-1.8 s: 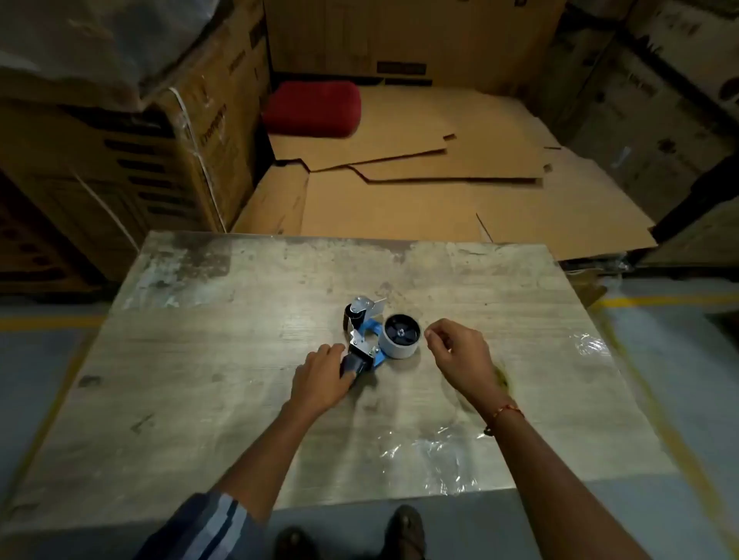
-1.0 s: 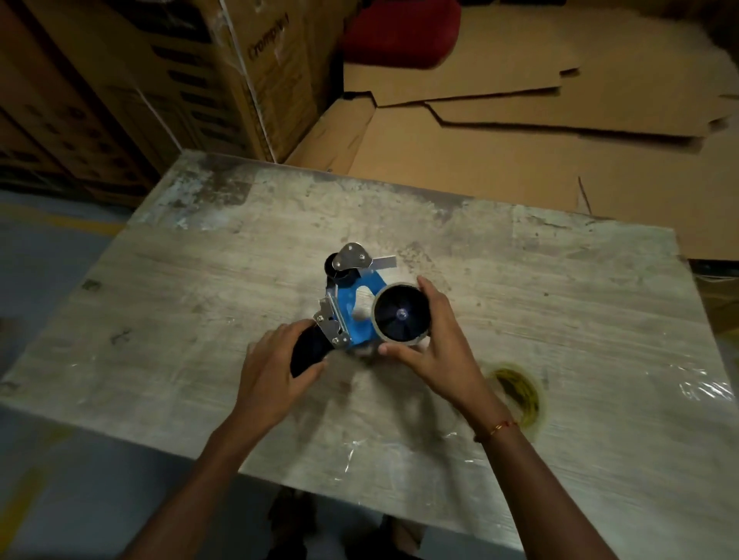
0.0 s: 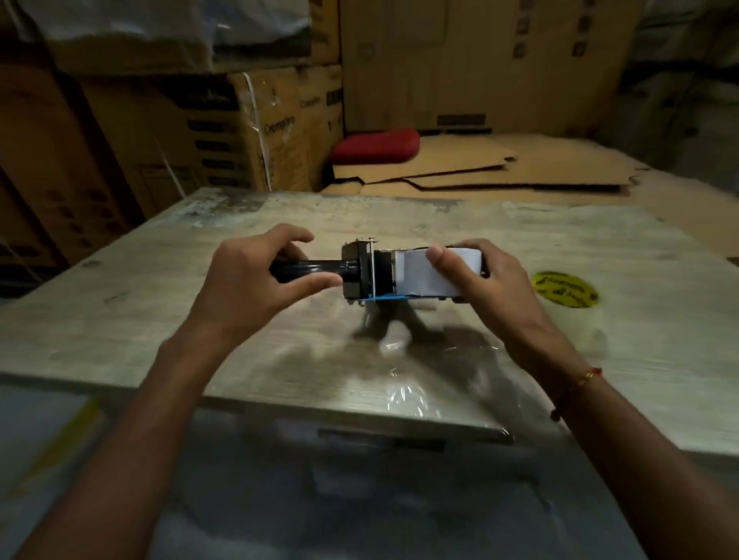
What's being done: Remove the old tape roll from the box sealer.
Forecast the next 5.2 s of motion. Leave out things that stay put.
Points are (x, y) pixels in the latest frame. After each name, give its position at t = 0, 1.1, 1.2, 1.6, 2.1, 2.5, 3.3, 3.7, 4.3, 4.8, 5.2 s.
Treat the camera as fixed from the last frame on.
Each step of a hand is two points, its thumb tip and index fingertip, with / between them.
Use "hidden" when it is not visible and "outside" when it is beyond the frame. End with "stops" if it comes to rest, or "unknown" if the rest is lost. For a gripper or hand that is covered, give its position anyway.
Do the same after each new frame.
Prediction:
blue and black box sealer tape gun: (375, 272) (369, 286) (368, 284) (372, 285) (372, 295) (378, 276) (357, 272) (349, 273) (350, 271) (350, 269) (347, 264)
white used-up tape roll: (439, 272) (420, 311) (417, 307) (422, 307) (418, 319) (423, 320) (406, 306) (404, 308) (407, 313) (405, 311) (404, 307)
left hand: (337, 277)/(314, 235) (327, 314)/(317, 274) (328, 311)/(318, 271) (334, 314)/(321, 276) (327, 291)/(326, 258) (423, 340)/(411, 315) (423, 334)/(394, 259) (378, 293)/(385, 269) (377, 289)/(375, 292) (377, 291)/(382, 278) (371, 284)/(378, 283)
right hand: (433, 248)/(443, 254) (440, 289)/(432, 287) (436, 287)/(432, 294) (446, 284)/(446, 301) (451, 292)/(461, 329) (445, 292)/(449, 320) (432, 294)/(431, 283) (435, 295)/(432, 283) (425, 306)/(429, 291) (427, 302)/(433, 305) (430, 298)/(435, 295)

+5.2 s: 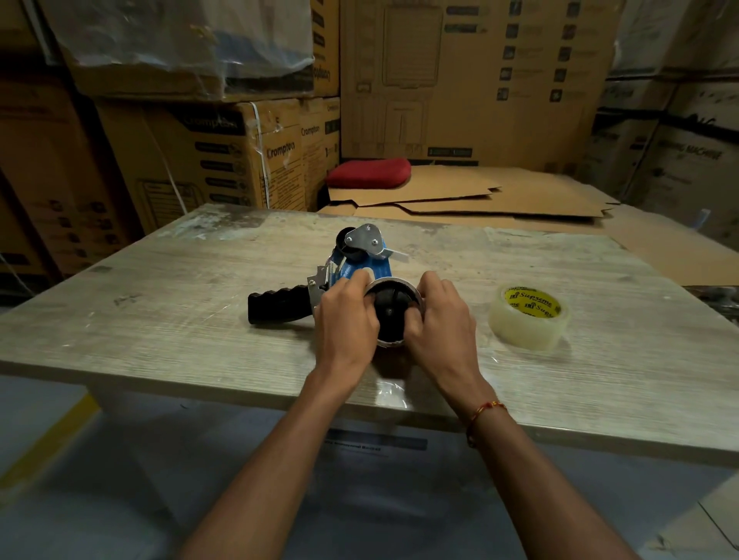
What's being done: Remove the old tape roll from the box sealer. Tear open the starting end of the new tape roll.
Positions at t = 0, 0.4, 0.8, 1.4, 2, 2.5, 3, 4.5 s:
blue and black box sealer tape gun: (344, 272) (345, 264) (342, 268) (349, 285) (346, 285) (356, 291) (354, 278) (349, 280)
white used-up tape roll: (393, 312) (394, 305) (398, 305) (392, 301) (390, 300) (401, 260) (452, 324) (484, 288)
clear tape roll with yellow core: (530, 316) (530, 316) (530, 316) (530, 316) (530, 316) (530, 316) (530, 316) (554, 304)
left hand: (365, 291)/(370, 290) (363, 284)/(370, 280) (373, 286)/(372, 279) (396, 353)/(382, 280) (406, 344)/(377, 271) (399, 340)/(367, 271) (360, 300)/(356, 279) (534, 291)/(526, 269)
right hand: (416, 305)/(420, 302) (416, 299)/(422, 295) (404, 291)/(411, 292) (391, 320)/(406, 311) (384, 310)/(405, 310) (416, 263)/(419, 281) (452, 341)/(472, 318) (582, 310)/(578, 319)

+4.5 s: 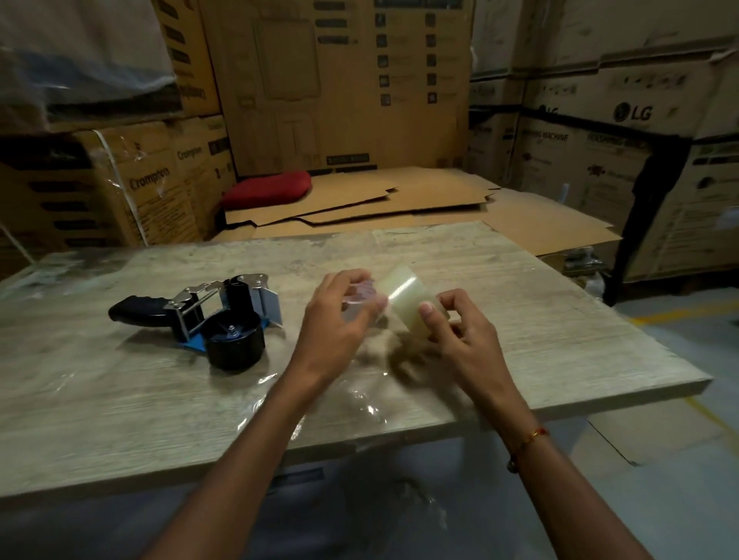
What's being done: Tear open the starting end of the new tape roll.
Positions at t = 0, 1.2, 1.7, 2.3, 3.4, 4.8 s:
clear tape roll with yellow core: (409, 303) (269, 349) (259, 341) (280, 358) (273, 367) (221, 395)
left hand: (383, 295)/(375, 274) (258, 363)/(248, 343) (225, 354)/(250, 346) (254, 361)/(245, 352) (251, 380)/(259, 351) (208, 342)/(240, 353)
right hand: (427, 305)/(429, 314) (313, 345)/(302, 325) (272, 344)/(283, 317) (281, 366)/(315, 307) (279, 350)/(286, 334) (235, 391)/(246, 336)

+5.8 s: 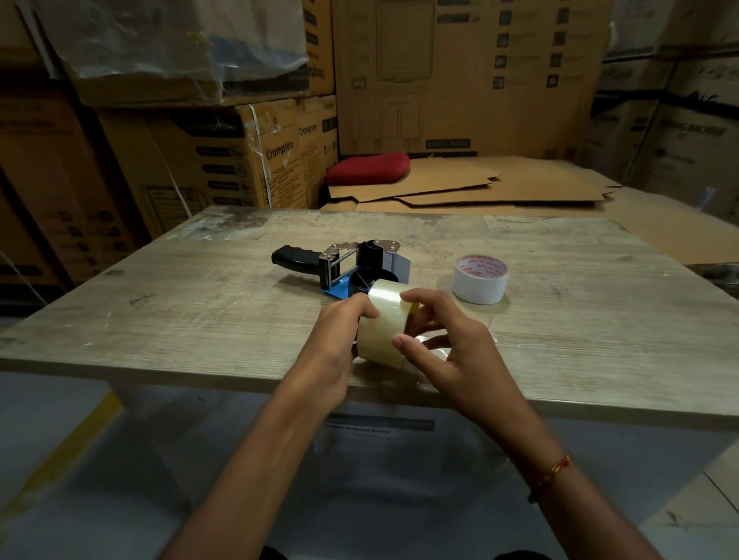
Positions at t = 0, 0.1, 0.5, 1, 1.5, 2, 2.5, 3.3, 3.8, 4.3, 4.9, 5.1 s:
left hand: (380, 307)/(383, 306) (373, 309)/(379, 306) (372, 316)/(377, 310) (393, 310)/(399, 311) (383, 317)/(383, 297) (378, 308)/(372, 308) (383, 302)/(377, 303) (390, 303)/(380, 303) (385, 302)/(373, 305) (356, 283)/(347, 290) (355, 306)/(341, 291) (357, 303)/(341, 284)
right hand: (397, 339)/(401, 297) (392, 341)/(400, 299) (393, 341)/(400, 298) (390, 348)/(396, 301) (393, 342)/(399, 298) (402, 337)/(401, 295) (402, 317)/(403, 302) (407, 303)/(407, 289) (398, 311)/(395, 286) (392, 314)/(406, 263) (401, 313)/(398, 306) (401, 317)/(398, 309)

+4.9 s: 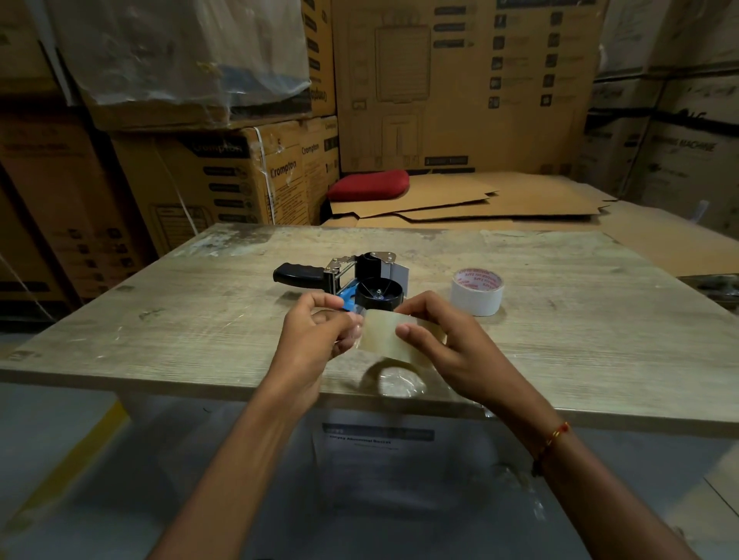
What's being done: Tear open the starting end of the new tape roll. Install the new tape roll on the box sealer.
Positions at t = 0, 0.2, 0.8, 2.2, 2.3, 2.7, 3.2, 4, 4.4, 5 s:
clear tape roll with yellow core: (400, 337) (399, 338) (400, 327) (422, 361) (414, 362) (396, 301) (378, 280) (381, 283) (379, 297) (387, 303)
left hand: (357, 318)/(343, 304) (359, 315)/(343, 297) (349, 305)/(338, 293) (355, 341)/(361, 342) (351, 338)/(356, 342) (330, 284)/(338, 290) (322, 269)/(328, 269) (379, 311)/(346, 270) (373, 324)/(356, 286) (364, 318)/(359, 299)
right hand: (400, 324)/(397, 318) (400, 327)/(397, 320) (404, 346)/(411, 292) (421, 384)/(422, 331) (414, 397)/(418, 344) (396, 325)/(415, 297) (377, 293)/(392, 272) (379, 303)/(392, 252) (381, 318)/(388, 267) (397, 325)/(393, 286)

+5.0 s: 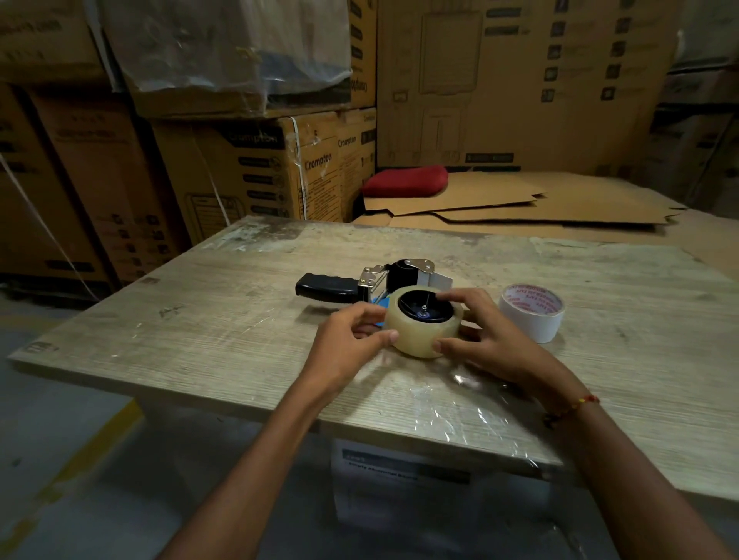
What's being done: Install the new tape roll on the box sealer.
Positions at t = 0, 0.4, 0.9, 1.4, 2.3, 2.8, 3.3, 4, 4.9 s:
blue and black box sealer tape gun: (380, 291) (380, 291) (386, 298) (374, 326) (396, 355) (442, 363) (417, 371) (448, 368) (444, 364)
clear tape roll with yellow core: (424, 321) (428, 323) (429, 322) (427, 320) (429, 303) (430, 314) stops
left hand: (396, 337)/(392, 314) (382, 326)/(388, 326) (353, 296)/(347, 282) (346, 326)/(342, 323) (381, 325)/(380, 339) (391, 303)/(402, 300) (385, 301)/(404, 309) (428, 339)/(401, 340) (422, 331)/(418, 342)
right hand: (435, 348)/(432, 302) (430, 333)/(434, 324) (424, 336)/(440, 323) (404, 324)/(438, 315) (404, 327)/(405, 321) (469, 336)/(444, 322) (418, 333)/(418, 363) (445, 304)/(440, 317) (442, 302)/(448, 329)

